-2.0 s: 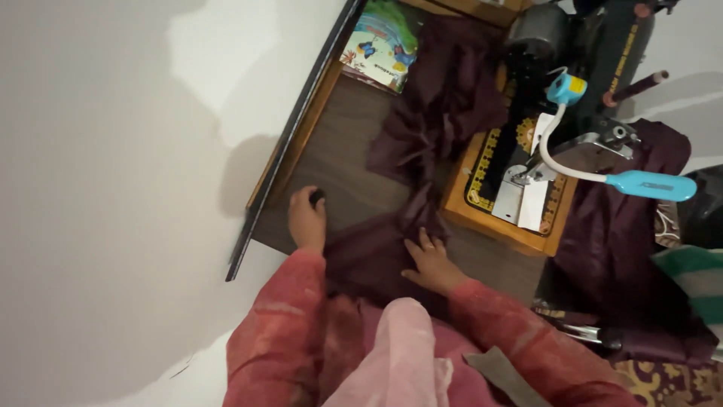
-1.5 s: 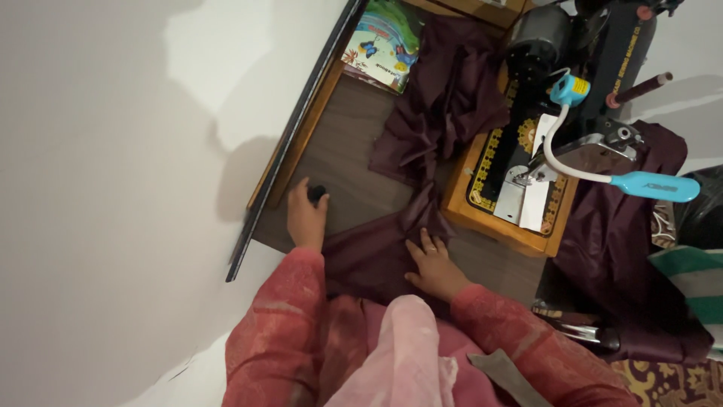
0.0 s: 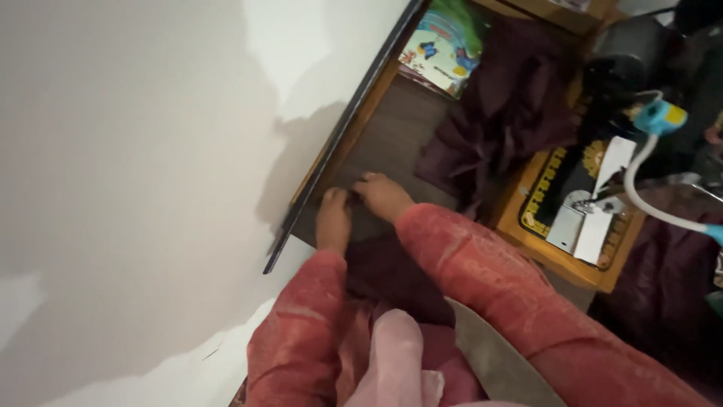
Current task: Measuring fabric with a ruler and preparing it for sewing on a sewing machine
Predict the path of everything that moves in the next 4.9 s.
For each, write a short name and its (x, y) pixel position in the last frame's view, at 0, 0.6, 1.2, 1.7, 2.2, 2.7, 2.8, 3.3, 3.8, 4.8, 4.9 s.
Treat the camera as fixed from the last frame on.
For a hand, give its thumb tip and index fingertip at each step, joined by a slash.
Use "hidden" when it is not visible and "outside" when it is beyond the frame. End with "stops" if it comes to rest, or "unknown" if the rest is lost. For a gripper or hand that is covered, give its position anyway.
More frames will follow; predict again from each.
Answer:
small dark round object: (352, 197) (360, 207) (384, 216) (396, 215) (410, 218) (402, 220) (397, 214) (392, 206) (405, 198) (440, 220) (444, 221)
left hand: (344, 204)/(344, 192) (354, 203)/(352, 199) (375, 203)/(377, 200) (395, 209)/(395, 202) (405, 210)/(398, 210) (401, 233)/(402, 213) (397, 227)/(396, 210) (391, 211)/(391, 198) (395, 205)/(395, 195) (432, 227)/(432, 214) (437, 227)/(438, 220)
right hand: (363, 196)/(355, 190) (367, 212)/(366, 202) (392, 224)/(389, 214) (399, 236)/(388, 220) (402, 230)/(403, 214) (412, 215)/(410, 211) (415, 211)/(413, 209) (406, 222)/(416, 217) (414, 215)/(417, 204) (440, 230)/(439, 215) (445, 231)/(444, 217)

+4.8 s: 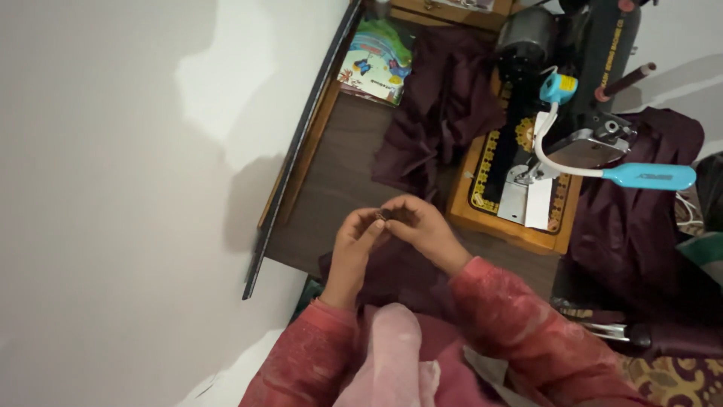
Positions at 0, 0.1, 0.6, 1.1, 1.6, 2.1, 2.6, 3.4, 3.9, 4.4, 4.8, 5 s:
small dark round object: (385, 215) (390, 215) (351, 153) (356, 98) (355, 96) hidden hidden hidden hidden hidden hidden hidden
wide maroon fabric piece: (395, 274) (395, 274) (395, 274) (395, 274) (395, 274) (395, 274) (392, 297) (426, 312) (408, 295) (433, 311) (441, 283) (453, 278)
long maroon fabric strip: hidden hidden hidden hidden hidden hidden (449, 262) (507, 296) (521, 288) (520, 305) (519, 321) (519, 321)
small maroon fabric scrap: (398, 165) (398, 165) (398, 165) (398, 165) (398, 165) (399, 167) (405, 197) (414, 225) stops
left hand: (378, 222)/(377, 211) (383, 222)/(384, 215) (364, 149)/(360, 149) (366, 103)/(348, 102) (365, 94)/(352, 98) (392, 184)/(384, 166) (387, 199)/(393, 194) (387, 290)/(372, 266) (375, 281)/(369, 272) (476, 305)/(489, 298) (448, 296)/(454, 259) (404, 294)/(396, 275)
right hand: (388, 224)/(384, 211) (393, 225)/(390, 212) (409, 259)/(413, 217) (417, 271)/(413, 223) (418, 268)/(413, 219) (409, 270)/(406, 221) (416, 285)/(421, 262) (507, 309)/(546, 293) (530, 295)/(530, 287) (472, 309)/(495, 260) (519, 291)/(511, 274) (543, 299)/(526, 282)

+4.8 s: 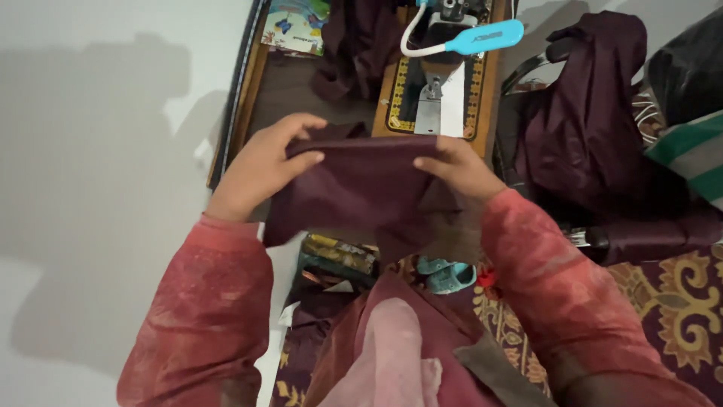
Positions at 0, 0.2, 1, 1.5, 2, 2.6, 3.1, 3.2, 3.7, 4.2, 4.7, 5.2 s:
wide maroon fabric piece: (356, 183) (370, 180) (352, 196) (353, 197) (350, 181) (312, 144) (320, 197) (320, 197) (317, 198) (309, 199) (297, 194) (290, 196)
long maroon fabric strip: (443, 201) (443, 201) (443, 201) (443, 201) (443, 201) (443, 201) (443, 201) (443, 201) (406, 219) (441, 207) (461, 168) (353, 221)
left hand: (320, 159)/(320, 128) (307, 185)/(300, 174) (310, 219)/(288, 208) (313, 208)/(309, 199) (343, 181)/(344, 168) (268, 151)/(263, 133) (286, 238)/(285, 226) (286, 239)/(284, 227) (279, 240)/(276, 228) (279, 242)/(270, 231) (276, 232)/(253, 222) (313, 211)/(329, 206)
right hand: (415, 166)/(410, 155) (432, 163)/(418, 155) (417, 218)/(432, 203) (419, 219)/(430, 209) (346, 233)/(372, 176) (425, 144)/(411, 121) (403, 235)/(386, 225) (404, 237)/(387, 226) (414, 210)/(443, 176) (483, 192)/(479, 185) (502, 163)/(507, 141) (378, 221)/(372, 203)

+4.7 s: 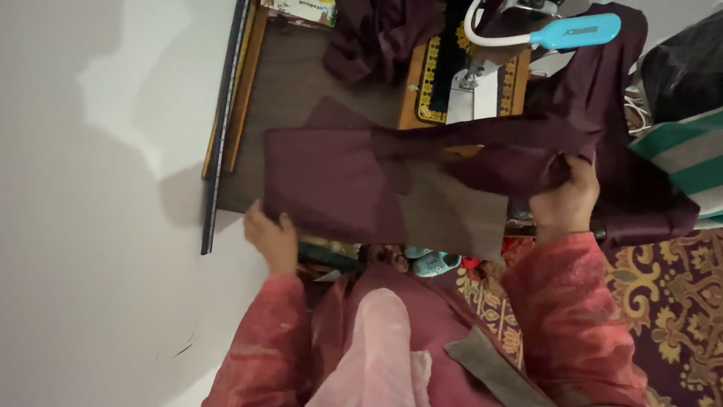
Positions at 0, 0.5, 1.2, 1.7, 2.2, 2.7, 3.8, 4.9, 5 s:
wide maroon fabric piece: (330, 181) (327, 187) (329, 182) (358, 167) (361, 143) stops
long maroon fabric strip: (520, 167) (402, 220) (415, 224) (466, 193) (482, 202) (524, 195) (423, 201) (457, 198) (462, 198)
left hand: (284, 215)/(259, 202) (328, 195)/(342, 190) (365, 211)/(353, 181) (278, 153)/(274, 149) (383, 209)/(387, 192) (358, 159)/(361, 140) (290, 180)/(274, 170) (282, 185)/(279, 175) (295, 186)/(290, 172)
right hand: (545, 162)/(554, 139) (405, 212)/(399, 192) (428, 208)/(435, 202) (507, 183)/(509, 176) (522, 176)/(519, 173) (600, 183)/(597, 176) (521, 212)/(523, 220) (596, 197)/(593, 201) (596, 197)/(592, 204)

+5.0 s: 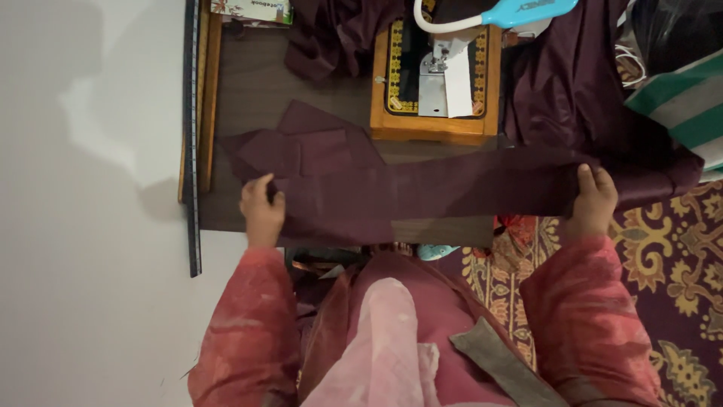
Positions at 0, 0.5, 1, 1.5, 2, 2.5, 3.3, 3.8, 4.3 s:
long maroon fabric strip: (427, 189) (440, 186) (375, 181) (372, 188) (363, 186) (362, 184) (354, 197) (353, 196) (345, 199)
left hand: (276, 191)/(269, 177) (285, 190)/(274, 188) (303, 176)/(317, 175) (317, 181)/(310, 175) (304, 178)/(294, 172) (303, 187)/(300, 184) (297, 214)/(288, 211) (284, 206)/(278, 207) (274, 225)/(274, 224)
right hand: (584, 164)/(581, 171) (611, 164)/(602, 163) (393, 177)/(397, 164) (448, 180)/(448, 176) (424, 184)/(435, 180) (426, 186)/(433, 183) stops

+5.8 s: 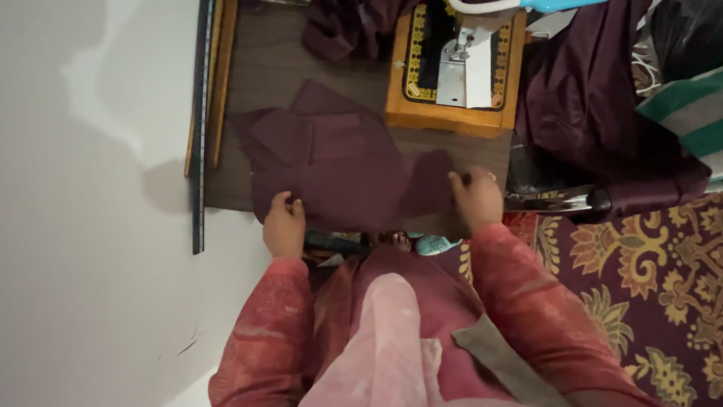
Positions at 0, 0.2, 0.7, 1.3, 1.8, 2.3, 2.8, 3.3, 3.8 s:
left hand: (297, 201)/(288, 194) (298, 200)/(288, 193) (301, 201)/(288, 193) (348, 210)/(337, 211) (346, 213)/(340, 216) (343, 215)/(337, 218) (341, 216)/(335, 218) (346, 213)/(337, 200) (339, 210)/(330, 191)
right hand: (452, 174)/(466, 177) (435, 180)/(450, 176) (471, 176)/(481, 176) (460, 190)/(471, 190) (465, 193)/(471, 193) (461, 193)/(470, 193) (459, 196)/(468, 198) (460, 192)/(472, 191) (467, 189)/(480, 185)

